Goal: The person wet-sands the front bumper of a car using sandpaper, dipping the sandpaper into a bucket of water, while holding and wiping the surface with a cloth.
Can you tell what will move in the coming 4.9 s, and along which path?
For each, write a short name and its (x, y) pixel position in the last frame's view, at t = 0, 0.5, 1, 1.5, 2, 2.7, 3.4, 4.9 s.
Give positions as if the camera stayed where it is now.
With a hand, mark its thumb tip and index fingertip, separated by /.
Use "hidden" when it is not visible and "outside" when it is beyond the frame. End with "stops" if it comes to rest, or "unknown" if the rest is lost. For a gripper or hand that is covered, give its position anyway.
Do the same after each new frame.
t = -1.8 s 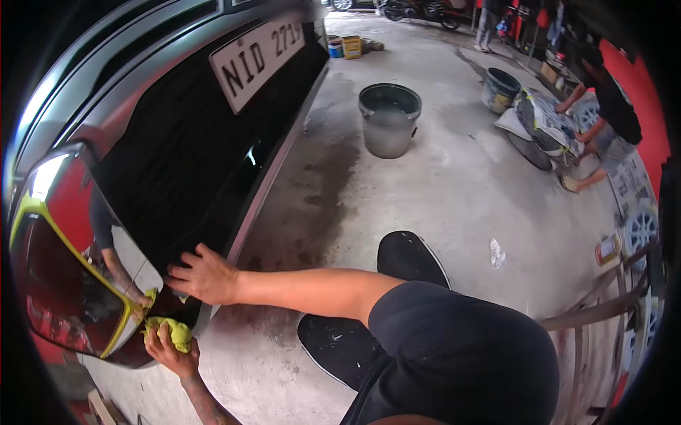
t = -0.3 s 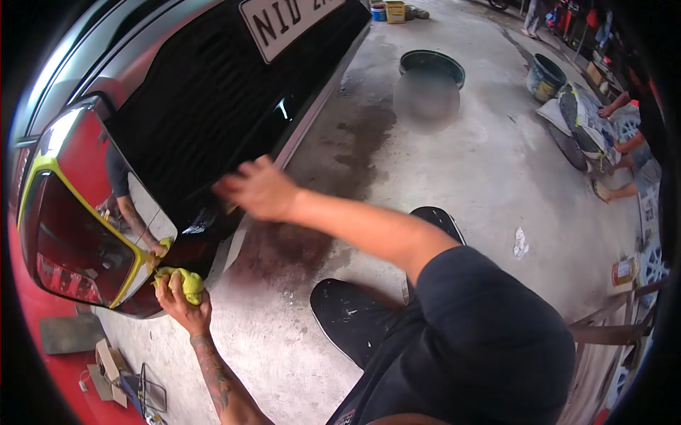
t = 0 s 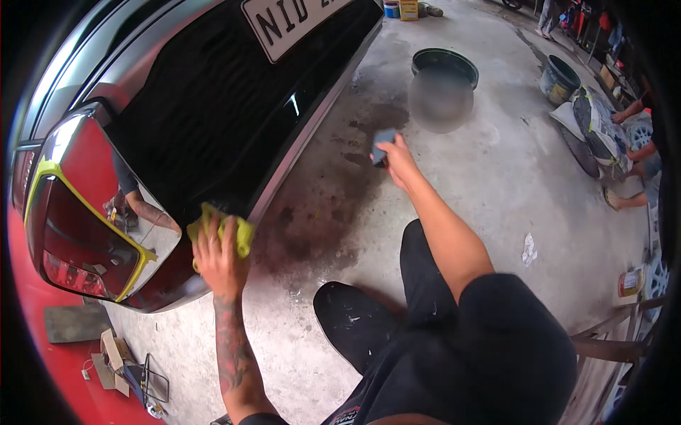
yellow cloth: (226, 234) (295, 108) (233, 221) (192, 279) stops
gray sandpaper piece: (382, 147) (375, 175) (272, 146) (238, 187) (224, 209) (239, 201) (251, 174) (216, 223)
left hand: (236, 241)/(231, 216) (302, 124)/(309, 107) (234, 238)/(241, 212) (200, 277)/(186, 269) (204, 281)/(189, 271) stops
right hand: (379, 140)/(381, 132) (396, 165)/(371, 167) (296, 150)/(279, 123) (256, 190)/(243, 163) (239, 214)/(216, 196) (247, 198)/(226, 183) (268, 183)/(249, 153) (230, 220)/(210, 208)

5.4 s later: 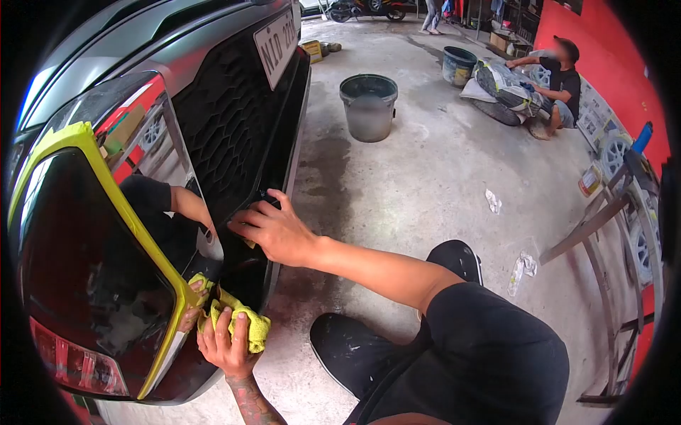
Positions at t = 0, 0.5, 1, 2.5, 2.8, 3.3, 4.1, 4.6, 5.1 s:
right hand: (254, 235)/(234, 231) (244, 260)/(234, 255) (248, 265)/(232, 258) (273, 219)/(258, 207) (274, 216)/(261, 199) (284, 189)/(275, 162) (288, 175)/(275, 154) (302, 111)/(289, 97) (300, 120)/(286, 104)

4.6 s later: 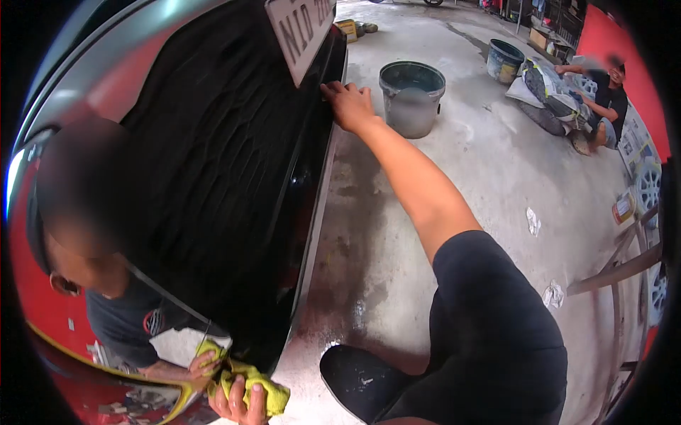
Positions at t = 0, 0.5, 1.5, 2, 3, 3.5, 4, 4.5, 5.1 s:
gray sandpaper piece: hidden hidden hidden hidden hidden hidden (253, 334) (265, 315) (291, 267)
left hand: (268, 390)/(250, 385) (272, 387)/(251, 383) (267, 385)/(258, 380) (269, 384)/(257, 380) (261, 386)/(256, 381) (268, 388)/(254, 380) (274, 395)/(264, 386) (274, 390)/(265, 383) (272, 387)/(264, 380)
right hand: (338, 106)/(322, 88) (334, 119)/(318, 97) (311, 263)/(281, 250) (316, 242)/(292, 207) (333, 104)/(320, 88) (324, 182)/(304, 159) (274, 331)/(243, 323) (280, 310)/(254, 303) (317, 271)/(287, 245)

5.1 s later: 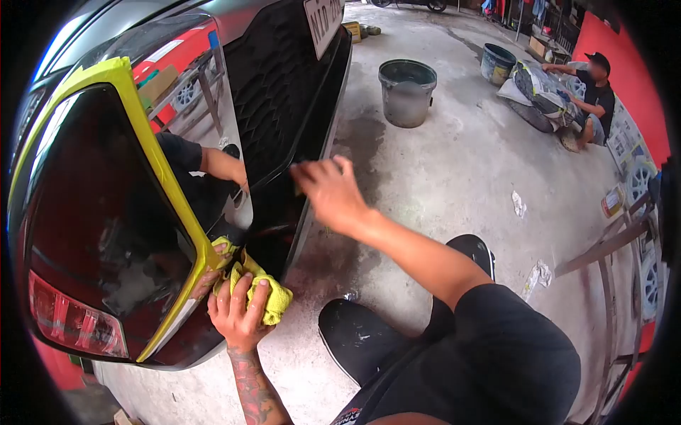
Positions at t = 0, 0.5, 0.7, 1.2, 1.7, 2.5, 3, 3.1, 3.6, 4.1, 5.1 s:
yellow cloth: (264, 293) (262, 293) (263, 294) (261, 296) (263, 297) (287, 267) (331, 115) (338, 103) (343, 101) (323, 190) (273, 280)
gray sandpaper piece: (299, 185) (303, 175) (310, 140) (333, 78) (320, 126) (311, 238) (428, 152) (439, 147) (449, 141) (457, 145) (479, 228)
left hand: (269, 299)/(264, 281) (272, 299)/(262, 281) (269, 297)/(261, 283) (267, 300)/(256, 285) (269, 303)/(255, 285) (292, 277)/(290, 254) (338, 121)/(340, 118) (343, 107)/(344, 105) (344, 111)/(346, 102) (326, 205)/(331, 183) (281, 294)/(267, 268)
right hand: (319, 191)/(298, 165) (319, 177)/(302, 149) (325, 147)/(312, 120) (343, 94)/(333, 70) (335, 135)/(325, 108) (336, 239)/(311, 209) (449, 148)/(420, 143) (464, 146)/(430, 138) (471, 137)/(443, 134) (477, 142)/(451, 138) (488, 215)/(476, 223)

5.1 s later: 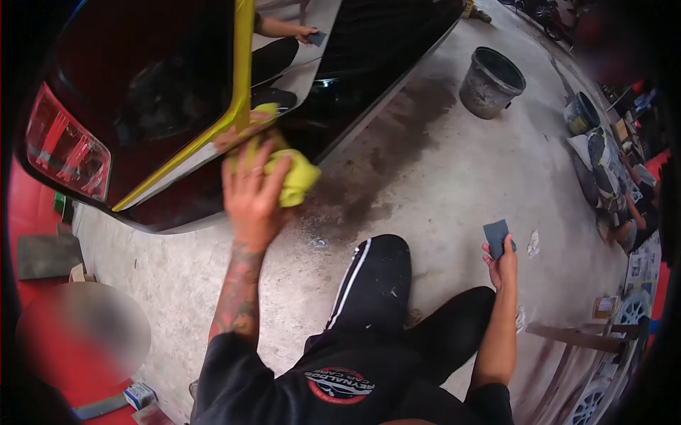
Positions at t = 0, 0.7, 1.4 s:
yellow cloth: (285, 173) (271, 181) (406, 183)
gray sandpaper piece: (497, 238) (476, 227) (426, 250)
left hand: (286, 193)/(287, 157) (286, 178)/(257, 159) (403, 201)/(427, 169)
right hand: (511, 232)/(496, 232) (490, 232)/(474, 226) (442, 243)/(425, 247)

